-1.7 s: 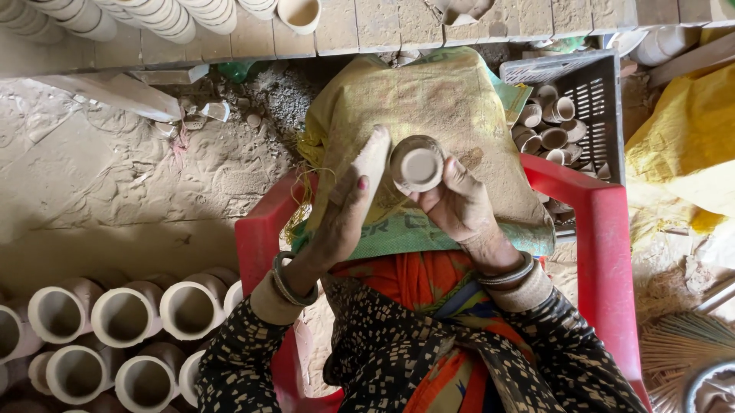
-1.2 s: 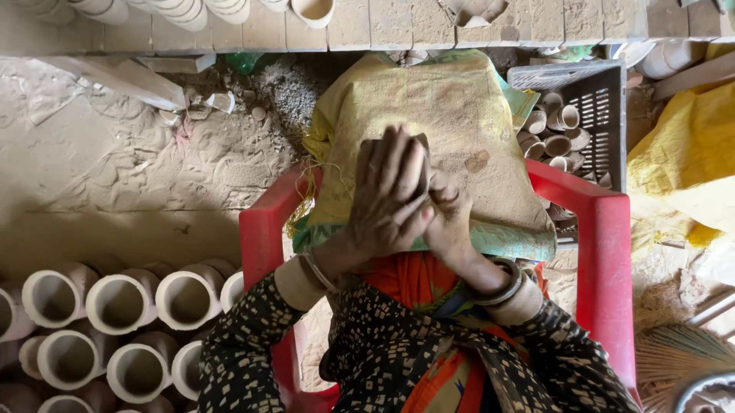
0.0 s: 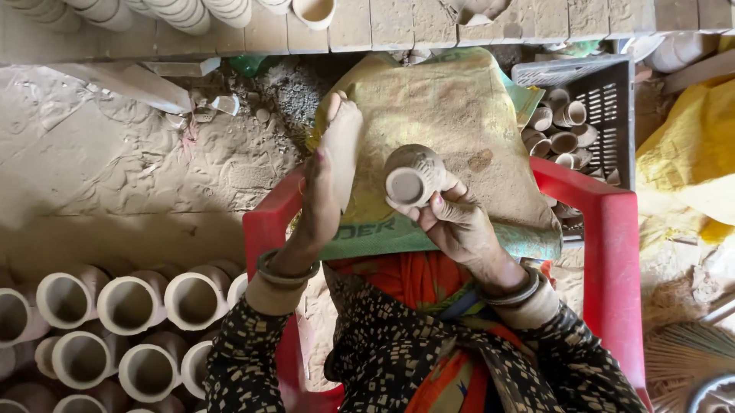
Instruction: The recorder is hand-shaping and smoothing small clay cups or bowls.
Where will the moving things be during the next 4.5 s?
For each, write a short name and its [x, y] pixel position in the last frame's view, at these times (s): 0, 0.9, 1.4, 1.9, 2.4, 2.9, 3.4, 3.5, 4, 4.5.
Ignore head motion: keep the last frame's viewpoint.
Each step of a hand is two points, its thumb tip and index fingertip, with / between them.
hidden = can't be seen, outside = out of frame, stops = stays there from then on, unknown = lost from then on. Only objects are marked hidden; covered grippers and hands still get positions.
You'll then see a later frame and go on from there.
small patterned clay cup: [413, 177] [401, 207] [408, 204] [411, 219] [411, 218] [411, 217] [396, 230] [399, 228] [411, 216] [423, 205]
dusty piece of sandpaper: [342, 155] [410, 169] [423, 168] [428, 177] [425, 177] [421, 177] [415, 172] [413, 173] [405, 175] [397, 178]
left hand: [316, 147]/[338, 115] [397, 169]/[419, 135] [401, 161]/[440, 162] [410, 166]/[432, 131] [433, 196]/[433, 152] [394, 160]/[423, 132] [417, 176]/[424, 130] [425, 190]/[433, 153] [436, 198]/[448, 159] [378, 164]/[405, 120]
right hand: [437, 195]/[422, 170] [412, 224]/[399, 222] [420, 238]/[409, 225] [415, 243]/[406, 233] [429, 237]/[438, 232] [416, 244]/[417, 216] [411, 237]/[407, 229] [416, 239]/[410, 228] [430, 234]/[431, 220] [428, 236]/[426, 218]

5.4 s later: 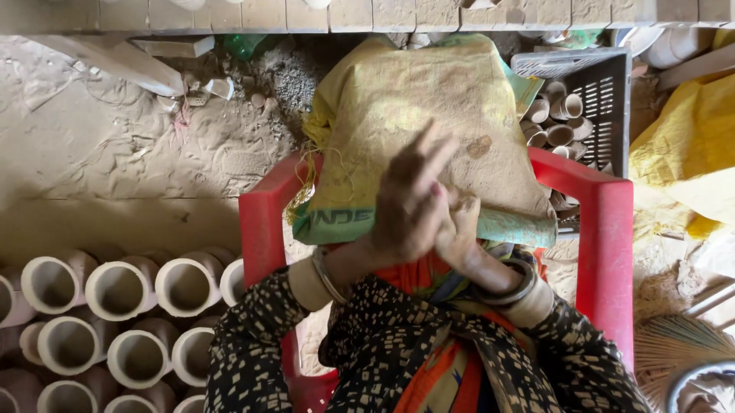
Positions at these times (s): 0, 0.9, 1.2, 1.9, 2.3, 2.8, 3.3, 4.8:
small patterned clay cup: hidden [442, 204] [428, 217] [425, 227] [425, 213] hidden hidden [412, 194]
left hand: [439, 190]/[446, 151] [433, 206]/[418, 136] [433, 169]/[432, 122] [424, 157]/[432, 113] [390, 137]/[393, 92] [467, 206]/[479, 161] [456, 190]/[467, 145] [392, 165]/[422, 126]
right hand: [434, 207]/[423, 210] [466, 190]/[440, 182] [426, 197]/[430, 179] [421, 192]/[435, 173] [451, 172]/[431, 154] [437, 186]/[419, 181] [414, 194]/[416, 180] [423, 213]/[417, 196]

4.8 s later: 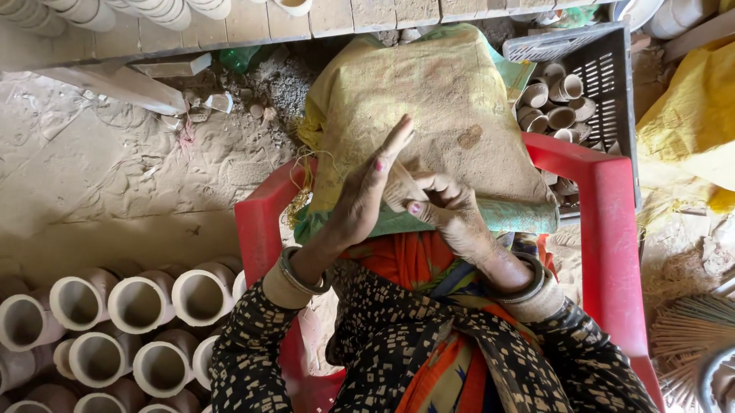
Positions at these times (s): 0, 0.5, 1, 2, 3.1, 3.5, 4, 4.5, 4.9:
small patterned clay cup: [401, 189] [417, 181] [417, 210] [400, 199] hidden hidden [408, 197] [405, 202] [403, 206]
dusty piece of sandpaper: hidden [384, 155] [412, 183] [406, 162] [387, 175] [396, 169] [408, 161] [412, 171] [415, 178]
left hand: [368, 161]/[399, 120] [390, 180]/[408, 136] [410, 175]/[407, 130] [381, 154]/[408, 125] [440, 201]/[443, 161] [434, 198]/[439, 152] [396, 179]/[416, 137] [424, 200]/[424, 155] [434, 214]/[429, 160]
right hand: [412, 208]/[406, 191] [414, 209]/[415, 189] [415, 219]/[406, 212] [408, 224]/[405, 207] [415, 218]/[416, 210] [421, 215]/[422, 207] [406, 223]/[406, 204] [406, 233]/[400, 214] [409, 234]/[406, 218]

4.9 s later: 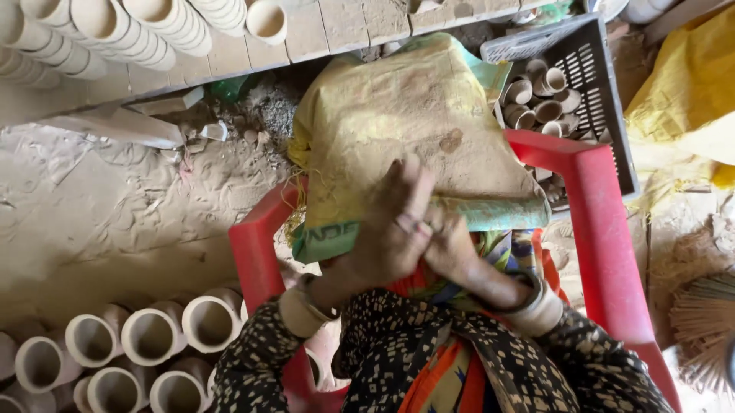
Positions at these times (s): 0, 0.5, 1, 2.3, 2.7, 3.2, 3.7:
small patterned clay cup: [397, 213] [393, 219] hidden [385, 225] [385, 222] [411, 198] [443, 190]
dusty piece of sandpaper: [407, 184] [412, 191] hidden [389, 188] [391, 184] [407, 173] [376, 188]
left hand: [426, 218]/[415, 166] [377, 189]/[407, 182] [417, 215]/[420, 169] [374, 185]/[385, 156] [368, 183]/[386, 157] [360, 169]/[384, 145] [354, 163]/[378, 147]
right hand: [406, 240]/[402, 224] [390, 250]/[391, 229] [410, 228]/[408, 218] [401, 244]/[384, 236] [389, 249]/[385, 237] [421, 225]/[415, 210] [480, 193]/[458, 173]

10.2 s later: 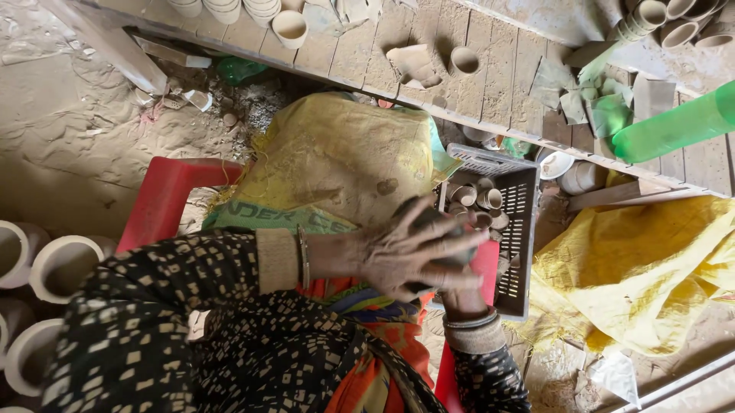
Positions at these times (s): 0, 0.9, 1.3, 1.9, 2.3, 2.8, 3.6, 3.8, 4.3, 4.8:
dusty piece of sandpaper: [433, 235] [452, 260] [446, 199] [417, 217] [398, 230] [385, 215] [407, 256] [408, 211] [397, 232] [400, 266]
left hand: [439, 287]/[476, 260] [463, 305]/[471, 302] [446, 198]/[454, 185] [438, 222]/[441, 210] [455, 251]/[462, 238] [386, 177]/[410, 177] [441, 296]/[458, 270] [424, 226]/[426, 200] [442, 315]/[465, 305] [463, 333]/[471, 303]
right hand: [455, 222]/[443, 208] [443, 231]/[434, 226] [437, 219]/[425, 207] [434, 231]/[421, 224] [423, 241]/[418, 227] [463, 223]/[428, 205] [393, 262]/[406, 226] [398, 259]/[412, 233] [400, 273]/[412, 250] [399, 274]/[407, 246]

